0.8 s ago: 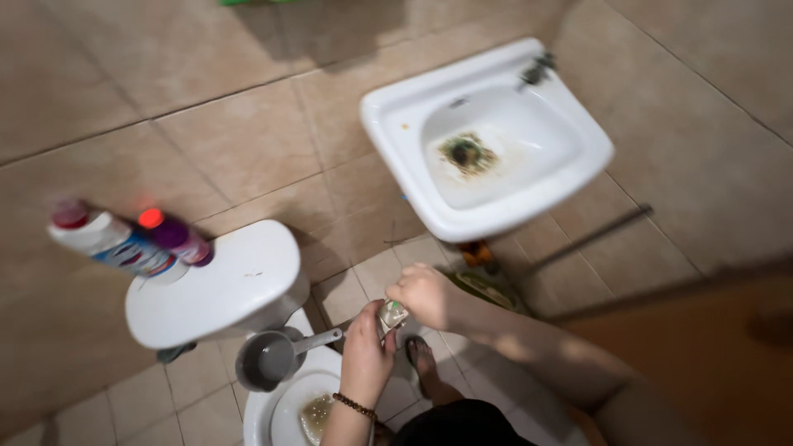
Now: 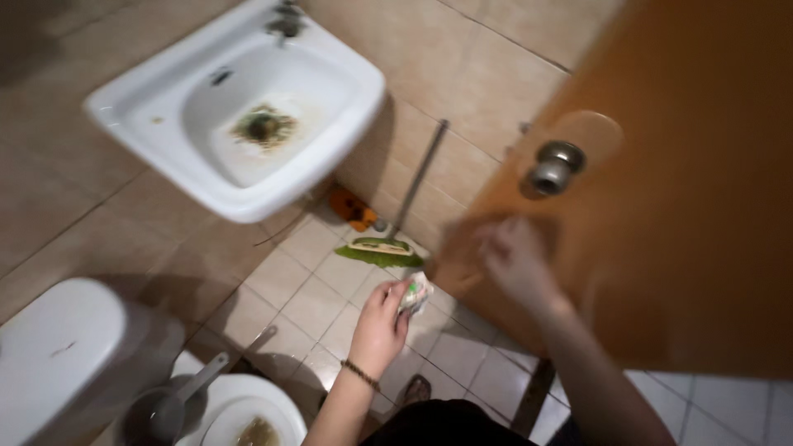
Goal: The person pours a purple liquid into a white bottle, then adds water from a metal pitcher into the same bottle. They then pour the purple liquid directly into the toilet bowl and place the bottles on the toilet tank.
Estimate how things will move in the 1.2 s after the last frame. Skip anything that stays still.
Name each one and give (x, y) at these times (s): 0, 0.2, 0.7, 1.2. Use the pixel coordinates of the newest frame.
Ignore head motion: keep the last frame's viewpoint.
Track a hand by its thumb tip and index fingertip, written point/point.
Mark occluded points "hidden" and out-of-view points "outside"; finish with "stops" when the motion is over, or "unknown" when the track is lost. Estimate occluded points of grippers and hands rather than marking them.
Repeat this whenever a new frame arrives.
small white printed packet: (415, 292) (434, 270) (419, 219) (473, 253)
brown wooden door with metal knob: (657, 211) (697, 212) (689, 180) (707, 362)
left hand: (404, 320)/(407, 286) (427, 288)/(435, 259) (412, 232)/(421, 206) (458, 256)/(481, 239)
right hand: (487, 256)/(479, 238) (540, 207)/(540, 173) (528, 237)/(541, 203) (550, 397)/(595, 413)

